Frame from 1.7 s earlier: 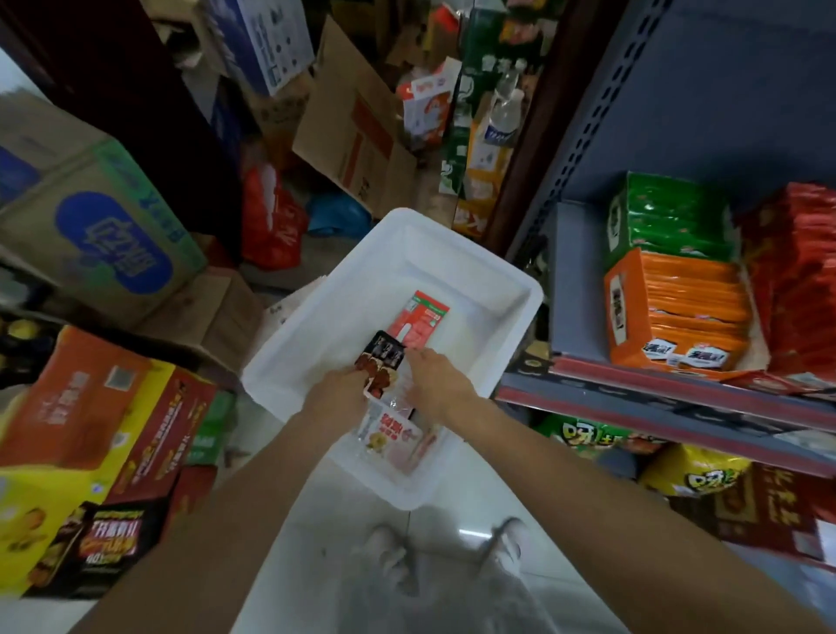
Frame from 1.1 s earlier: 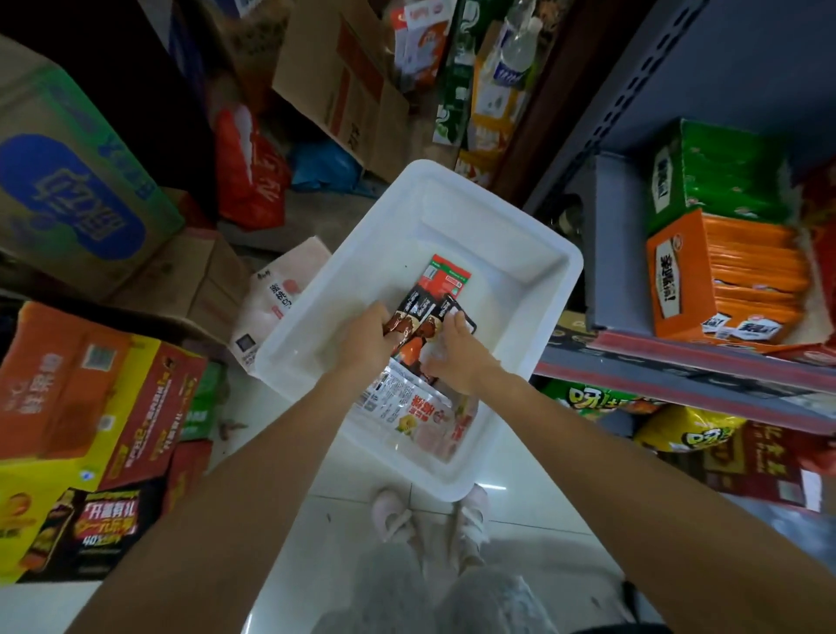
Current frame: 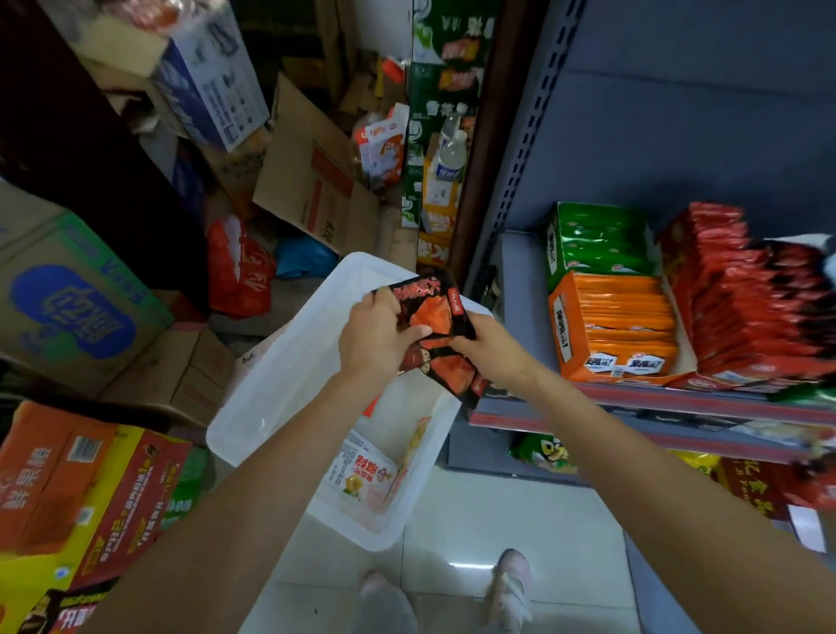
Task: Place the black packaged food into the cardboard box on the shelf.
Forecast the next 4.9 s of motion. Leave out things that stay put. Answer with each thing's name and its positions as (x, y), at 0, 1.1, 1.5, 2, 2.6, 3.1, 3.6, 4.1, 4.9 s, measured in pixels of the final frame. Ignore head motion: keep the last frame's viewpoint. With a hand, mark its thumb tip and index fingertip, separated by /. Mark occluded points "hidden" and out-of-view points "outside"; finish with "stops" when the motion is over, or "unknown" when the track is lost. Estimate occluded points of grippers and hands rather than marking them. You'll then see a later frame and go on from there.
black snack packets: (435, 333) outside outside outside outside (807, 255) outside outside (825, 273)
left hand: (428, 323)/(396, 311) outside outside outside/(814, 272) outside/(835, 300) stops
right hand: (452, 338)/(436, 330) outside outside outside outside (825, 274)/(827, 243) outside outside outside/(825, 269)

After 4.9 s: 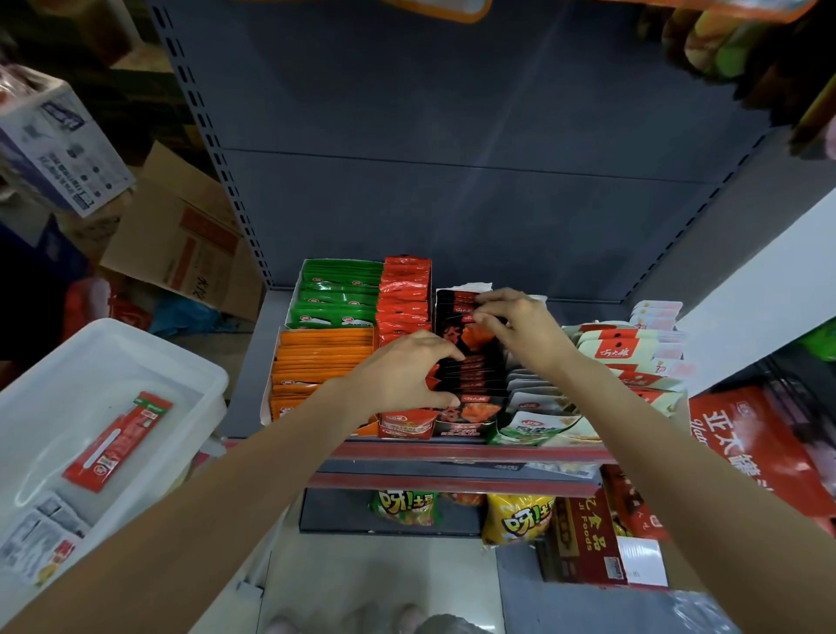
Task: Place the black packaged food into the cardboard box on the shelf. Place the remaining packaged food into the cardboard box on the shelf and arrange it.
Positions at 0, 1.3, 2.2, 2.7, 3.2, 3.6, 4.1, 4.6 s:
bunch of white-pink snack packets: (42, 539) (42, 539) (42, 539) (48, 543) (33, 446) (94, 358) (428, 330) (664, 321)
left hand: (461, 397)/(468, 349) (436, 372)/(436, 326) (11, 522)/(54, 495) (33, 541)/(55, 474) (30, 450)/(54, 409) (113, 361)/(120, 344) (427, 333)/(409, 309) (610, 327)/(602, 305)
right hand: (477, 314)/(470, 316) (463, 317)/(451, 308) (64, 501)/(83, 476) (78, 519)/(101, 503) (56, 424)/(60, 429) (125, 336)/(141, 332) (438, 308)/(433, 304) (653, 322)/(660, 308)

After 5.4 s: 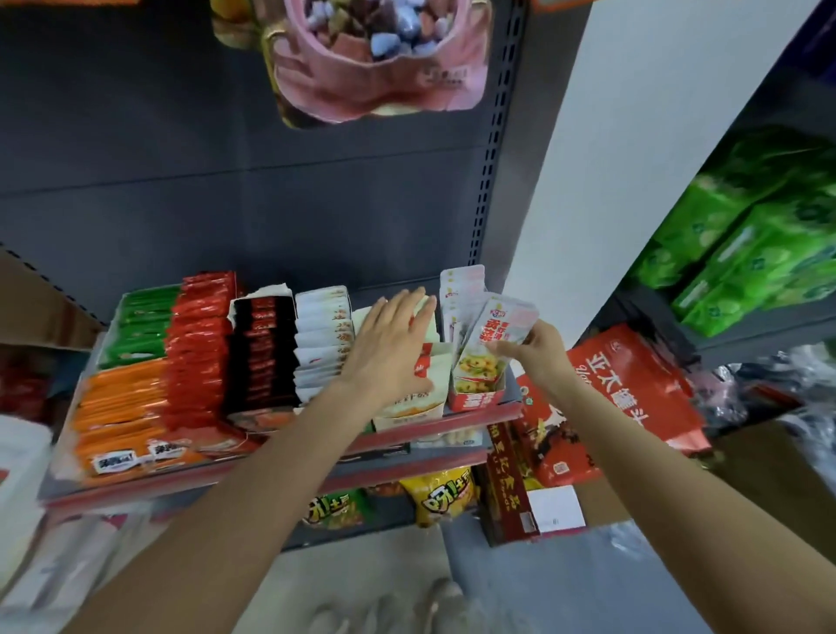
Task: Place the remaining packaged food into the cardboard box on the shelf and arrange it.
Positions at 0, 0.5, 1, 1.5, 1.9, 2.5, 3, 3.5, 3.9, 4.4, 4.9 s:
bunch of white-pink snack packets: (491, 345) (475, 359) hidden hidden hidden hidden hidden hidden hidden hidden hidden
left hand: (437, 379)/(433, 284) (437, 378)/(433, 286) (298, 327)/(301, 307) outside outside outside outside outside outside outside outside
right hand: (489, 346)/(493, 328) (481, 339)/(475, 326) (356, 308)/(343, 290) outside outside outside outside outside outside outside outside

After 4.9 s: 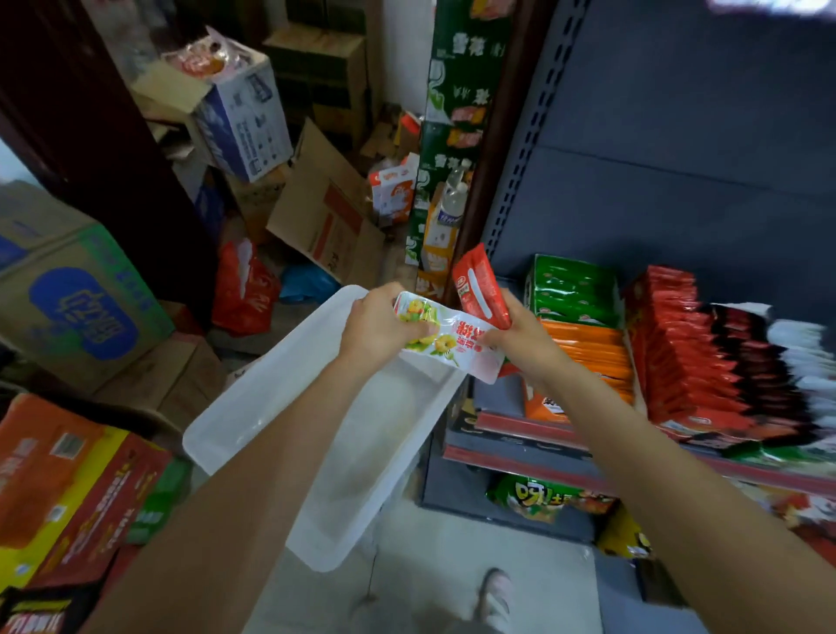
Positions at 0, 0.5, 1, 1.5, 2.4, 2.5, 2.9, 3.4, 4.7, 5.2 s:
red snack packet: (481, 293) (682, 308) outside (783, 307) (704, 321) (691, 330) (684, 337) hidden hidden hidden
single white-pink snack packet: (451, 336) (631, 291) (723, 328) (694, 350) (670, 348) (674, 347) (663, 340) (679, 338) outside outside
left hand: (437, 323)/(411, 315) (614, 310)/(605, 306) (716, 324)/(728, 321) (703, 340)/(689, 334) (698, 338)/(658, 336) (699, 339)/(666, 337) (662, 338)/(667, 338) (665, 338)/(660, 328) outside outside
right hand: (477, 332)/(471, 293) (678, 316)/(674, 298) outside (798, 315)/(801, 312) (737, 319)/(726, 313) (726, 334)/(712, 327) (717, 331)/(701, 332) (713, 330)/(693, 323) outside outside

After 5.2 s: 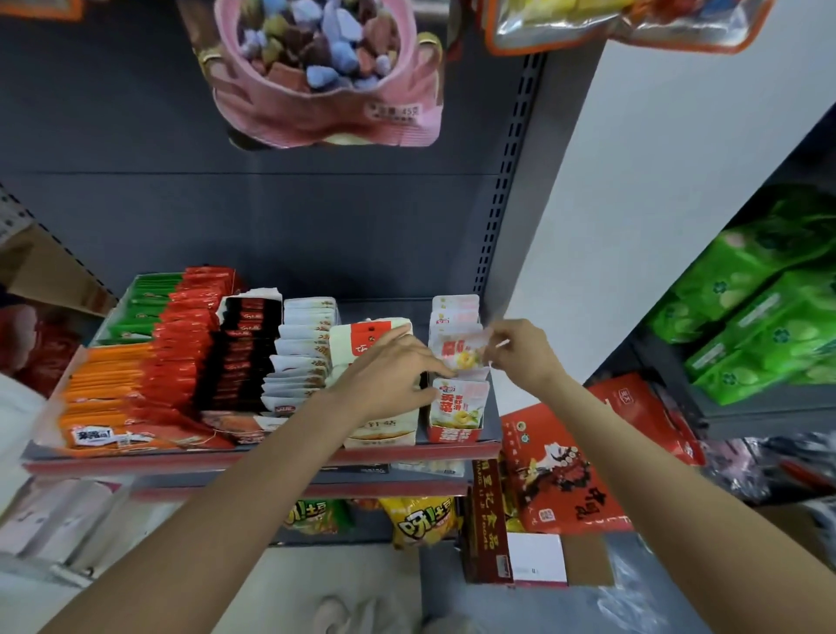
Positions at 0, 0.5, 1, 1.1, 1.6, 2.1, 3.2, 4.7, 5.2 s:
left hand: (447, 386)/(461, 364) (452, 389)/(460, 331) (456, 399)/(475, 348) (458, 397)/(477, 346) (455, 372)/(471, 345) (449, 390)/(468, 313) (465, 381)/(468, 326) (448, 311)/(463, 303) (446, 321)/(456, 300)
right hand: (488, 345)/(483, 352) (510, 379)/(481, 360) (474, 434)/(469, 376) (471, 435)/(468, 377) (475, 435)/(468, 379) (454, 415)/(469, 341) (462, 402)/(479, 371) (436, 397)/(469, 325) (439, 406)/(462, 353)

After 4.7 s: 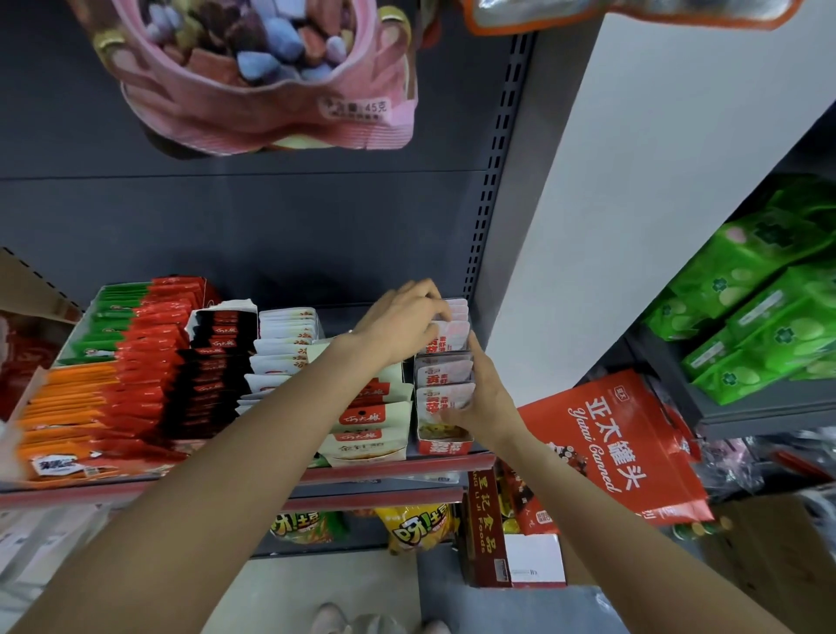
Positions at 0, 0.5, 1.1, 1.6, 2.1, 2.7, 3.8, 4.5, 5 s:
row of pale green snack packets: (366, 408) (366, 408) (366, 408) (366, 408) (366, 408) (366, 408) (341, 414) stops
left hand: (436, 319)/(452, 310) (434, 329)/(444, 306) (446, 318)/(434, 288) (447, 300)/(437, 326) (457, 314)/(448, 320) (434, 326)/(442, 304) (362, 447)/(348, 336) (348, 419)/(357, 380) (350, 421)/(353, 388)
right hand: (426, 411)/(458, 332) (429, 418)/(452, 360) (430, 401)/(446, 338) (421, 399)/(453, 327) (436, 405)/(479, 330) (428, 380)/(460, 319) (366, 359)/(366, 334) (384, 349)/(372, 331) (366, 374)/(372, 342)

